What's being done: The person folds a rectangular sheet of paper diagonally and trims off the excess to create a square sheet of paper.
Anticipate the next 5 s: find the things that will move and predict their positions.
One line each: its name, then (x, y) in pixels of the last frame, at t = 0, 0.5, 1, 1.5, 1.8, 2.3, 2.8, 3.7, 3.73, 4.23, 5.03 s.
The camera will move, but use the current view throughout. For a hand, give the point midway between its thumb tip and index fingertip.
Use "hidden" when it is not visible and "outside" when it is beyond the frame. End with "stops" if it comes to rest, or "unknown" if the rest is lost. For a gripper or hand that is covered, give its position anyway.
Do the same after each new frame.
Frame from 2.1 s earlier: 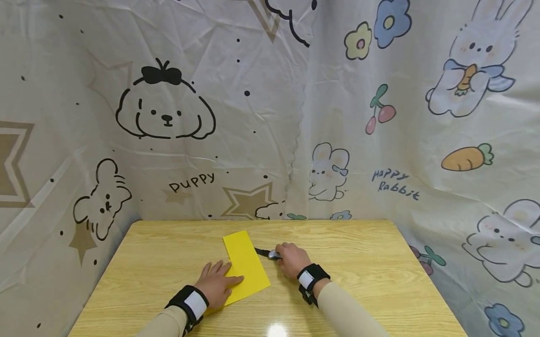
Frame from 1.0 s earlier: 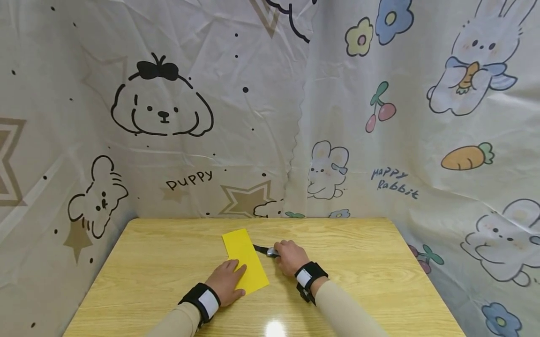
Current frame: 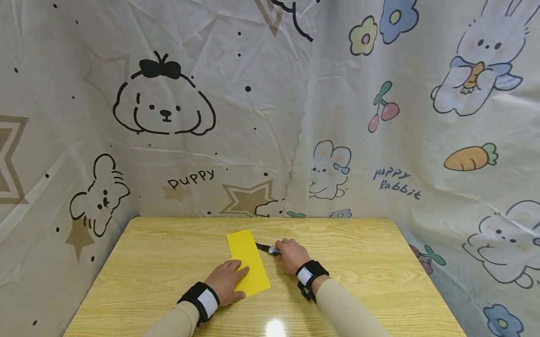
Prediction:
yellow paper sheet with diagonal fold: (240, 270) (242, 270) (243, 270) (243, 271) (243, 270) (243, 270) (244, 270) (244, 269) (244, 270) (245, 270) (261, 271)
narrow yellow paper strip: (248, 260) (250, 262) (250, 264) (251, 264) (250, 263) (252, 264) (251, 265) (251, 263) (251, 264) (252, 264) (267, 264)
black and silver utility knife: (275, 250) (274, 250) (271, 249) (276, 248) (273, 246) (275, 245) (277, 247) (320, 254) (323, 254) (338, 259) (341, 262)
left hand: (244, 278) (244, 280) (244, 282) (245, 282) (245, 282) (245, 282) (245, 283) (245, 282) (245, 282) (246, 282) (259, 282)
right hand: (271, 249) (270, 249) (268, 248) (272, 247) (270, 246) (271, 244) (274, 245) (314, 252) (316, 253) (332, 256) (273, 263)

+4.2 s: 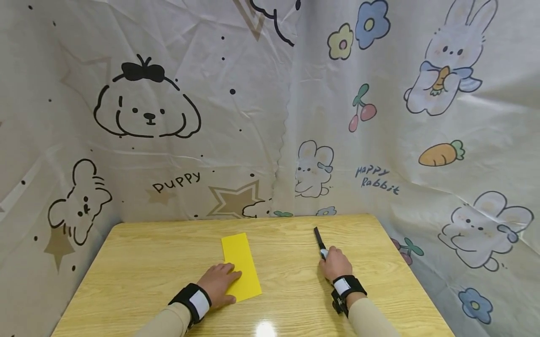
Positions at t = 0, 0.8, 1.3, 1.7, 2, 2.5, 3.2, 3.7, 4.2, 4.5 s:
yellow paper sheet with diagonal fold: (235, 271) (250, 271) (249, 272) (252, 272) stops
narrow yellow paper strip: (241, 264) (256, 264) (255, 262) (259, 263) (260, 264) (288, 257) (303, 257) stops
left hand: (235, 283) (248, 282) (246, 279) (246, 280) (246, 279) (247, 281) (247, 281) (240, 281) stops
right hand: (319, 252) (262, 262) (244, 276) (252, 275) (258, 274) (283, 271) (296, 264) (267, 255) (260, 243) (256, 252)

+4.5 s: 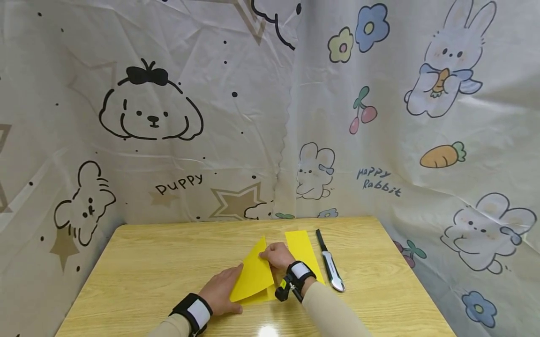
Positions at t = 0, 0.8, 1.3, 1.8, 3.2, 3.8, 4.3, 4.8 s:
yellow paper sheet with diagonal fold: (255, 273) (254, 257) (257, 255) (251, 252) (254, 264) stops
left hand: (240, 282) (226, 252) (225, 252) (222, 260) (228, 267) (229, 269) (242, 273) (246, 281)
right hand: (257, 254) (265, 233) (269, 233) (274, 238) (277, 252) (246, 268) (245, 270) (248, 266)

